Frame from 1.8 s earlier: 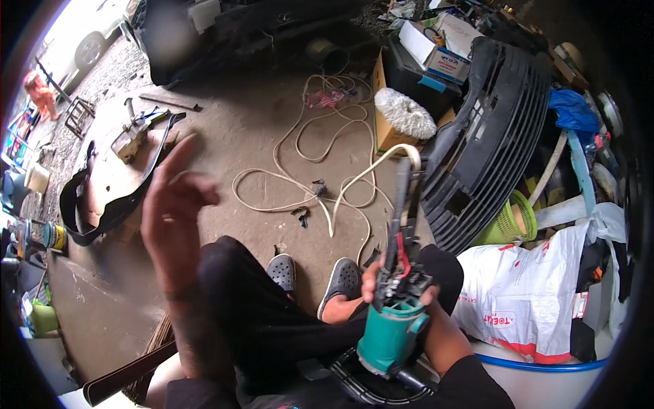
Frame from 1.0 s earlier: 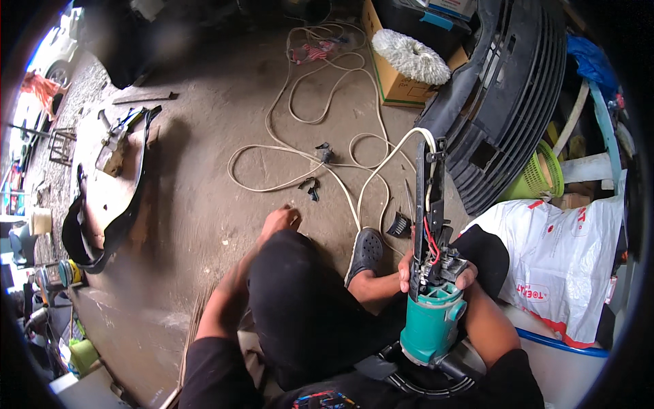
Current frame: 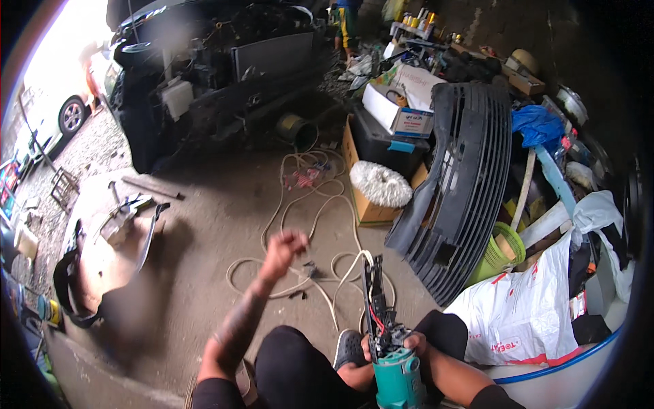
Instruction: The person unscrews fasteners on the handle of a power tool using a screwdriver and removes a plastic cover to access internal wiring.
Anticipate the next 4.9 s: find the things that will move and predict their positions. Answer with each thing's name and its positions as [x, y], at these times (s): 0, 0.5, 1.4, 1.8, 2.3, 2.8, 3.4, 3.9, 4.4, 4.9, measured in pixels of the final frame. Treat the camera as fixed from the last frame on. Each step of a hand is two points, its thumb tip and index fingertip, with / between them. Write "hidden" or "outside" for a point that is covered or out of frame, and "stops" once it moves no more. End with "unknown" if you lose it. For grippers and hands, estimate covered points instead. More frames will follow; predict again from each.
teal power tool with open handle and white cord: [392, 356] [374, 366] [386, 366] [385, 367] [390, 365] [392, 361] [388, 360] stops
small black component with wires: [304, 241] [317, 112] [465, 68] [482, 77] [417, 92] [328, 201] [286, 254] stops
left hand: [305, 239]/[306, 241] [308, 97]/[315, 88] [495, 48]/[499, 49] [504, 50]/[512, 54] [427, 46]/[432, 56] [253, 209]/[245, 206] [252, 278]/[236, 250] [265, 285]/[251, 260] [272, 285]/[257, 263] [264, 286]/[252, 262]
right hand: [410, 344]/[366, 350] [394, 362]/[342, 355] [407, 360]/[357, 351] [406, 361]/[356, 351] [413, 358]/[362, 350] [417, 355]/[364, 350] [416, 355]/[362, 353] [412, 352]/[357, 352] stops

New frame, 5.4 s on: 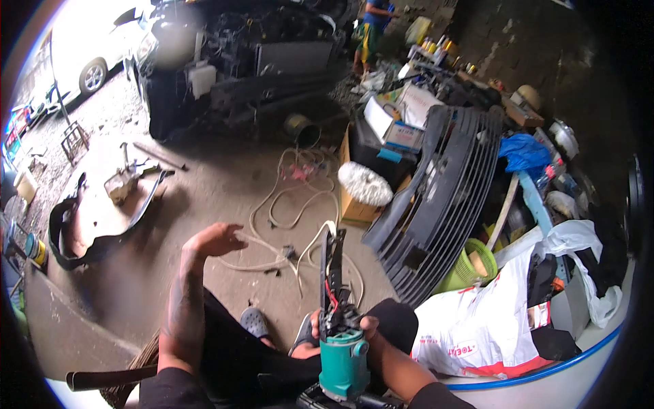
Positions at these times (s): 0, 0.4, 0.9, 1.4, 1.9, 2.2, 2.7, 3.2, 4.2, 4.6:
teal power tool with open handle and white cord: [341, 333] [339, 338] [338, 339] [337, 339] [337, 340] [338, 339] [343, 342] [317, 335] [234, 329] [232, 331]
left hand: [246, 246]/[239, 227] [306, 254]/[332, 259] [316, 279]/[338, 266] [323, 282]/[337, 269] [329, 292]/[333, 268] [328, 296]/[338, 268] [174, 212]/[189, 198] [172, 213]/[189, 204] [210, 327]/[236, 305] [215, 319]/[239, 311]
right hand: [367, 322]/[318, 318] [367, 327]/[316, 322] [368, 323]/[317, 320] [367, 322]/[316, 316] [368, 320]/[317, 315] [370, 323]/[317, 317] [387, 324]/[319, 319] [347, 317]/[294, 306] [339, 269]/[355, 251] [344, 329]/[362, 320]

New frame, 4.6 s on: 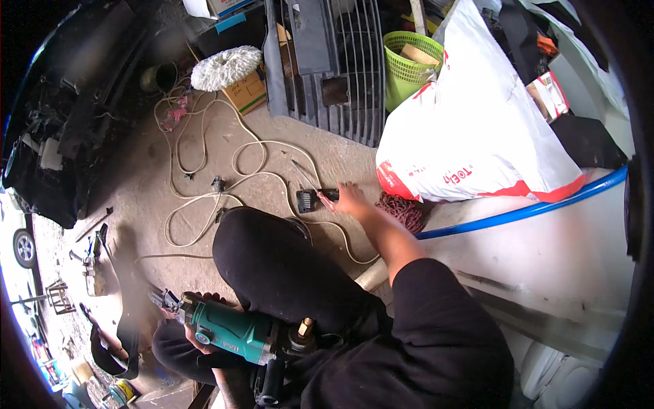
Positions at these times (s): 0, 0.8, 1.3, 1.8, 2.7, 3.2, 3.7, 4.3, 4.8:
teal power tool with open handle and white cord: [204, 315] [233, 290] [236, 290] [241, 285] [233, 300] [234, 298] [230, 300] stops
black plastic handle cover: [321, 197] [379, 175] [403, 122] [337, 69] [194, 223] [202, 229] [204, 237] stops
left hand: [182, 319]/[196, 292] [185, 311]/[219, 275] [191, 294]/[217, 256] [201, 278]/[216, 256] [223, 285]/[220, 258] [223, 288]/[219, 260] [225, 292]/[218, 265] [210, 297]/[215, 264] [217, 297]/[218, 265]
right hand: [328, 207]/[342, 183] [366, 182]/[367, 180] [396, 134]/[394, 124] [352, 20]/[341, 16] [189, 283]/[164, 242] [194, 284]/[170, 247] [190, 282]/[166, 249] [188, 287]/[169, 253] [192, 289]/[166, 254]

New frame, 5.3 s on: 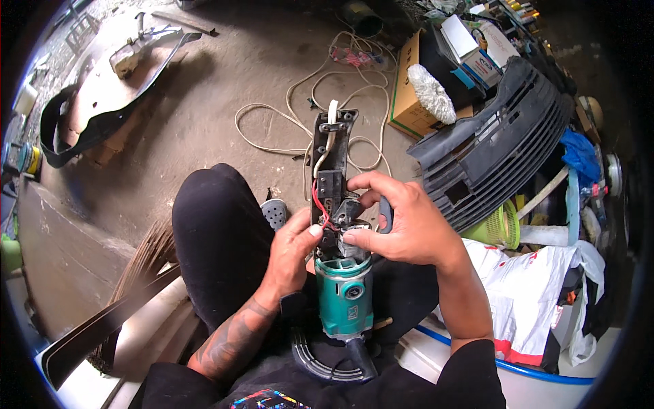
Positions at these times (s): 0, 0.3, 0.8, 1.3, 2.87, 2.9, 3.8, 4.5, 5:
black plastic handle cover: [385, 213] [372, 217] [370, 220] [370, 216] [370, 215] [369, 215] [373, 211] stops
left hand: [320, 228]/[336, 211] [319, 228]/[329, 223] [316, 222]/[325, 219] [314, 207]/[323, 207] [311, 220]/[319, 190] [311, 220]/[318, 191] [315, 200]/[326, 198] [317, 195]/[327, 209] [320, 198]/[331, 195]
right hand: [351, 240]/[353, 187] [343, 232]/[349, 194] [342, 229]/[353, 190] [341, 228]/[349, 190] [342, 221]/[353, 187] [342, 221]/[354, 187] [342, 222]/[353, 189] [344, 224]/[357, 192] [336, 225]/[355, 192]

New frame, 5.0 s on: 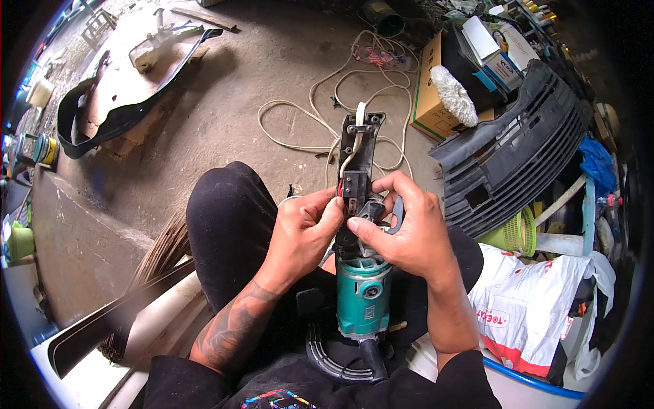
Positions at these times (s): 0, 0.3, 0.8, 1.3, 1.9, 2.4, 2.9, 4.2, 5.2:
black plastic handle cover: [398, 214] [395, 211] [402, 214] [462, 220] [474, 235] [469, 240] [468, 245] [410, 238] [410, 246]
left hand: [343, 196]/[354, 194] [339, 202]/[350, 192] [344, 218]/[349, 190] [343, 218]/[351, 192] [340, 228]/[349, 193] [340, 228]/[346, 190] [340, 238]/[345, 190] [363, 251]/[357, 224] [354, 254]/[343, 238]
right hand: [359, 224]/[378, 192] [355, 218]/[379, 190] [363, 228]/[378, 194] [453, 170]/[456, 172] [433, 245]/[437, 216] [369, 291]/[356, 250] [377, 315]/[365, 273] [386, 268]/[382, 229] [381, 274]/[379, 233]

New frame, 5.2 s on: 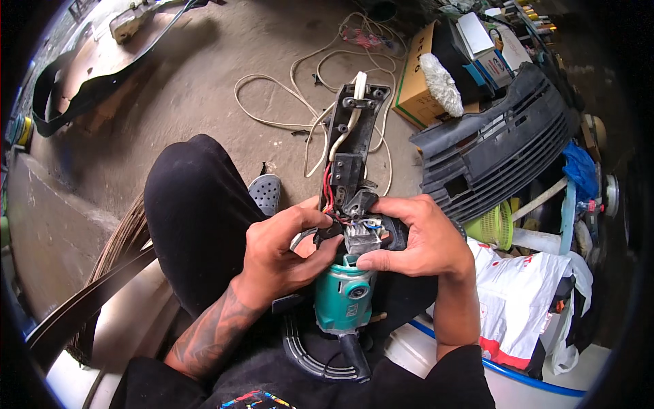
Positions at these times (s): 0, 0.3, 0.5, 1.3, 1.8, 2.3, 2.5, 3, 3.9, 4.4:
teal power tool with open handle and white cord: [347, 258] [347, 257] [346, 257] [454, 313] [411, 267] [380, 255] [377, 255] [347, 242] [376, 262] [364, 243]
black plastic handle cover: [395, 232] [394, 233] [393, 231] [497, 247] [488, 232] hidden hidden hidden hidden hidden
left hand: [334, 239]/[322, 221] [331, 241]/[321, 221] [329, 248]/[304, 182] [439, 338]/[456, 232] [425, 274]/[443, 212] [385, 227]/[379, 174] [376, 222]/[372, 170] [334, 214]/[316, 162] [357, 236]/[357, 188] [349, 239]/[331, 205]
right hand: [364, 262]/[361, 217] [363, 264]/[361, 220] [362, 264]/[358, 218] [483, 342]/[489, 257] [489, 193]/[481, 180] [350, 203]/[360, 196] [353, 203]/[364, 197] [466, 204]/[476, 176] [401, 239]/[408, 224] [374, 233]/[386, 211]

